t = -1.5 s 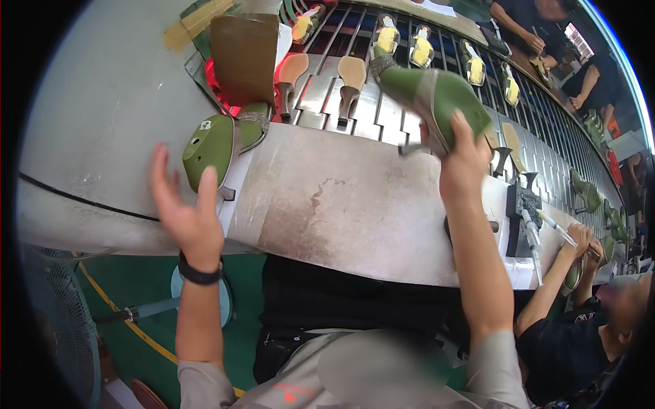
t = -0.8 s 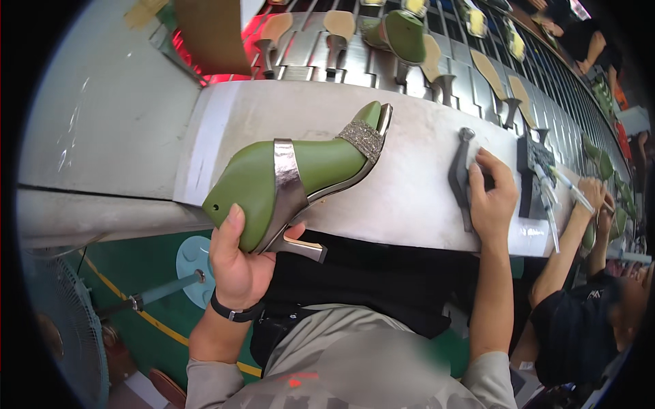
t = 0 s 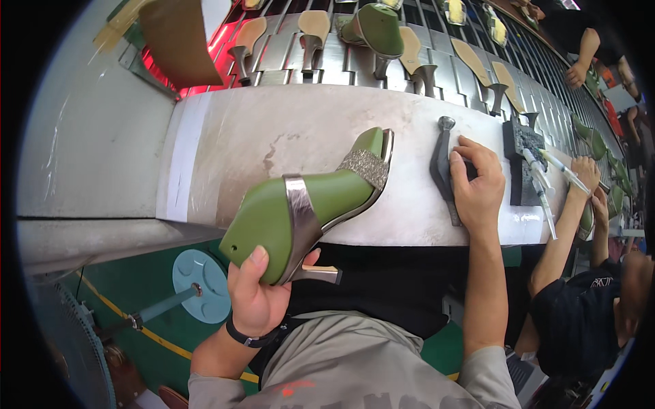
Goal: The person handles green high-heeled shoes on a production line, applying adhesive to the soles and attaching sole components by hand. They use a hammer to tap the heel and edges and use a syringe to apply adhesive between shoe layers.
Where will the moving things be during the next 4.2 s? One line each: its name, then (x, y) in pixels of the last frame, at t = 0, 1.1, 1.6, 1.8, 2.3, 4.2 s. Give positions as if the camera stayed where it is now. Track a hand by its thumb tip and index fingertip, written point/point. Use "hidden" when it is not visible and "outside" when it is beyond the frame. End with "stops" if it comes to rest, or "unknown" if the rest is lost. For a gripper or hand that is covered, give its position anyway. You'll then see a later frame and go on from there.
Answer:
green high-heeled shoe with glitter strap: (305, 210) (343, 283) (348, 282) (348, 280) (311, 190) (216, 105)
left hand: (255, 245)/(273, 208) (308, 324)/(330, 326) (306, 322)/(336, 327) (297, 312)/(327, 317) (329, 265)/(329, 172) (197, 86)/(205, 65)
right hand: (457, 154)/(459, 148) (423, 260)/(383, 206) (442, 252)/(394, 198) (431, 244)/(391, 186) (359, 266)/(378, 207) (360, 203)/(381, 161)

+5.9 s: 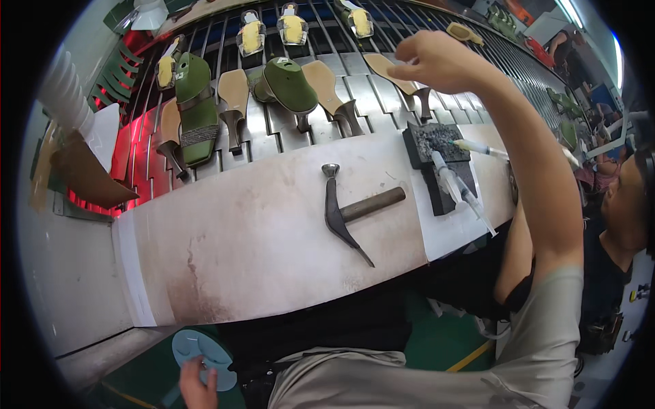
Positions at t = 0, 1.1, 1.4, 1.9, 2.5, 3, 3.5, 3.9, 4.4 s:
green shoe last with strapped upper: (358, 20) (348, 13) outside (193, 315) (199, 307) (199, 298) (120, 303) (152, 282) (154, 303)
tan sole with metallic heel: (397, 80) (340, 18) outside (255, 315) (248, 198) (240, 200) (236, 203) (285, 266) (294, 331)
left hand: (212, 373)/(205, 362) (206, 295)/(200, 289) (203, 296)/(187, 277) (195, 302)/(163, 296) (258, 327)/(207, 329) (261, 323)/(218, 325) (118, 324)/(90, 266) (86, 256)/(113, 219) (101, 286)/(116, 226)
right hand: (392, 82)/(400, 65) (349, 27)/(364, 8) (318, 4)/outside (228, 321)/(221, 314) (232, 195)/(245, 177) (243, 220)/(243, 239) (238, 232)/(251, 237) (334, 307)/(330, 293) (291, 334)/(272, 331)

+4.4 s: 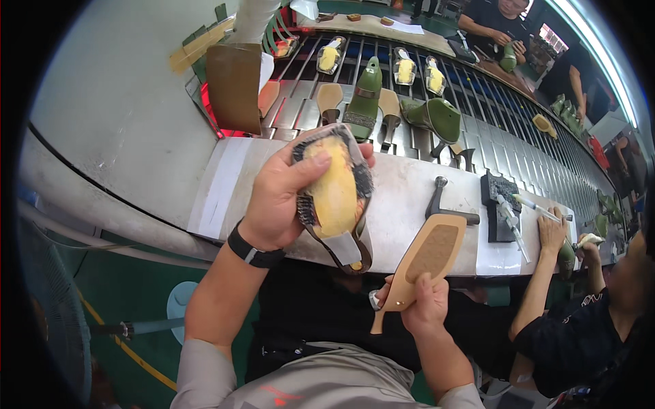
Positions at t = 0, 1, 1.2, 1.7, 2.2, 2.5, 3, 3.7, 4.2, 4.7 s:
green shoe last with strapped upper: (334, 196) (340, 223) (339, 224) (362, 215) (361, 221) (364, 221) (305, 238) (296, 232) (321, 204) (325, 200)
tan sole with metallic heel: (422, 268) (366, 269) (367, 275) (385, 268) (409, 224) (409, 218) (349, 291) (269, 271) (308, 250) (311, 250)
left hand: (324, 147)/(350, 125) (370, 284)/(384, 199) (363, 247)/(381, 197) (365, 221)/(397, 187) (379, 149)/(410, 131) (381, 198)/(400, 133) (306, 260)/(315, 229) (241, 243)/(249, 225) (282, 244)/(291, 223) (293, 241)/(301, 228)
right hand: (415, 272)/(389, 273) (360, 286)/(343, 284) (359, 290)/(343, 293) (379, 281)/(357, 273) (418, 205)/(388, 212) (416, 204)/(389, 210) (352, 296)/(356, 313) (296, 277)/(315, 279) (325, 251)/(332, 245) (321, 250)/(334, 243)

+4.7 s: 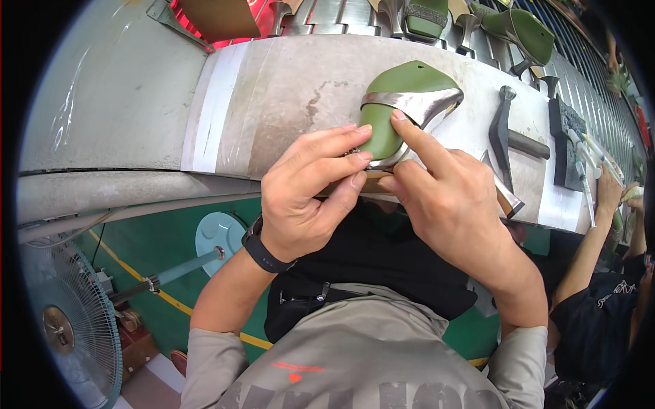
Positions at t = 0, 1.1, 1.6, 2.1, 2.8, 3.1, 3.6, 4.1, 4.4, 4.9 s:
green shoe last with strapped upper: (401, 110) (409, 49) (373, 101) (362, 93) (358, 83) (351, 75) (396, 114) (398, 128) (389, 129) (375, 143)
tan sole with metallic heel: (381, 182) (416, 92) (386, 156) (377, 151) (374, 151) (361, 144) (434, 140) (436, 117) (427, 115) (411, 156)
left hand: (354, 169)/(368, 152) (434, 90)/(455, 2) (355, 153)/(346, 140) (352, 146)/(342, 131) (356, 135)/(338, 128) (349, 122)/(337, 109) (396, 53)/(381, 30) (393, 56)/(388, 31) (402, 60)/(393, 34) (421, 110)/(421, 67)
right hand: (394, 181)/(414, 173) (371, 147)/(374, 154) (419, 157)/(428, 111) (413, 148)/(413, 111) (398, 141)/(422, 120) (374, 126)/(411, 104) (439, 146)/(439, 124) (427, 153)/(435, 111) (415, 143)/(409, 133) (436, 128)/(431, 77)

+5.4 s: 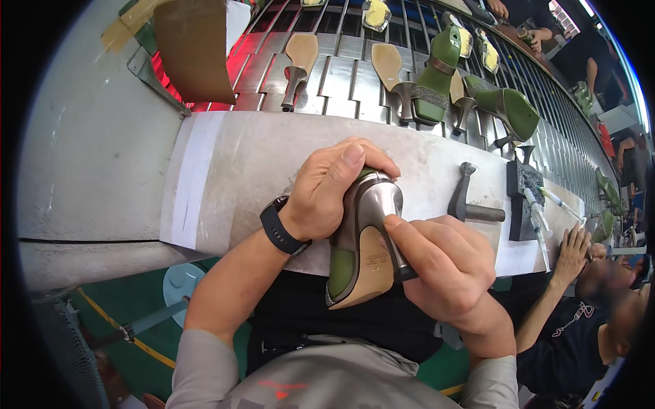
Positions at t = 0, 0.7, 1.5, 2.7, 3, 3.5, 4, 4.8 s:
green shoe last with strapped upper: (347, 240) (333, 243) (351, 240) (355, 235) (353, 237) (347, 210) (324, 225) (341, 214)
tan sole with metallic heel: (374, 251) (358, 251) (384, 236) (387, 233) (383, 230) (373, 178) (320, 256) (341, 247)
left hand: (353, 145)/(390, 170) (358, 149)/(377, 168) (381, 130)/(389, 152) (391, 136)/(384, 141) (383, 139)/(376, 146) (325, 112)/(323, 126) (326, 275)/(318, 220) (337, 255)/(338, 201)
right hand: (404, 244)/(397, 214) (379, 227)/(371, 196) (390, 179)/(416, 190) (367, 211)/(373, 185) (378, 246)/(385, 194) (354, 186)/(372, 157) (330, 259)/(338, 206) (353, 246)/(350, 190)

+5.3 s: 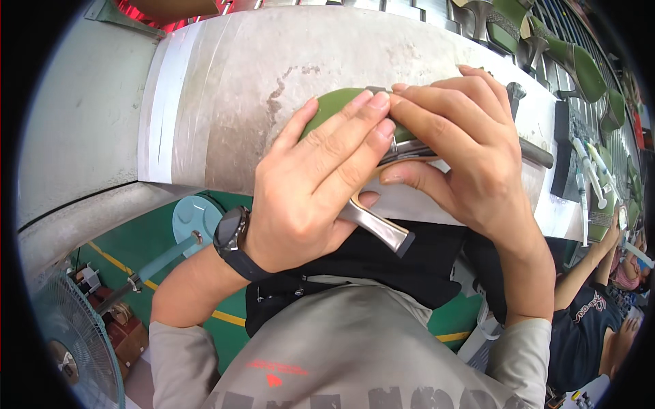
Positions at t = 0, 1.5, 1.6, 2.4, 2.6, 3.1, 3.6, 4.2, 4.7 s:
green shoe last with strapped upper: (374, 121) (397, 98) (398, 99) (413, 119) (421, 114) (427, 117) (401, 126) (409, 125) (395, 119)
tan sole with metallic heel: (381, 172) (414, 133) (412, 133) (430, 145) (434, 147) (435, 145) (412, 154) (418, 156) (404, 149)
dark cobbler's hammer: (517, 141) (517, 141) (517, 141) (544, 218) (518, 198) (461, 234) (469, 235) (437, 259) (456, 235)
left hand: (368, 181)/(393, 120) (382, 138)/(368, 97) (383, 136)/(369, 94) (408, 159)/(412, 58) (406, 160)/(415, 56) (404, 174)/(419, 53) (383, 209)/(391, 71) (385, 209)/(389, 80) (381, 199)/(386, 77)
right hand: (393, 177)/(398, 104) (422, 130)/(423, 61) (420, 126)/(423, 55) (490, 215)/(518, 151) (466, 195)/(487, 141) (412, 228)/(432, 182) (425, 217)/(446, 175) (402, 231)/(421, 194) (417, 197)/(447, 162)

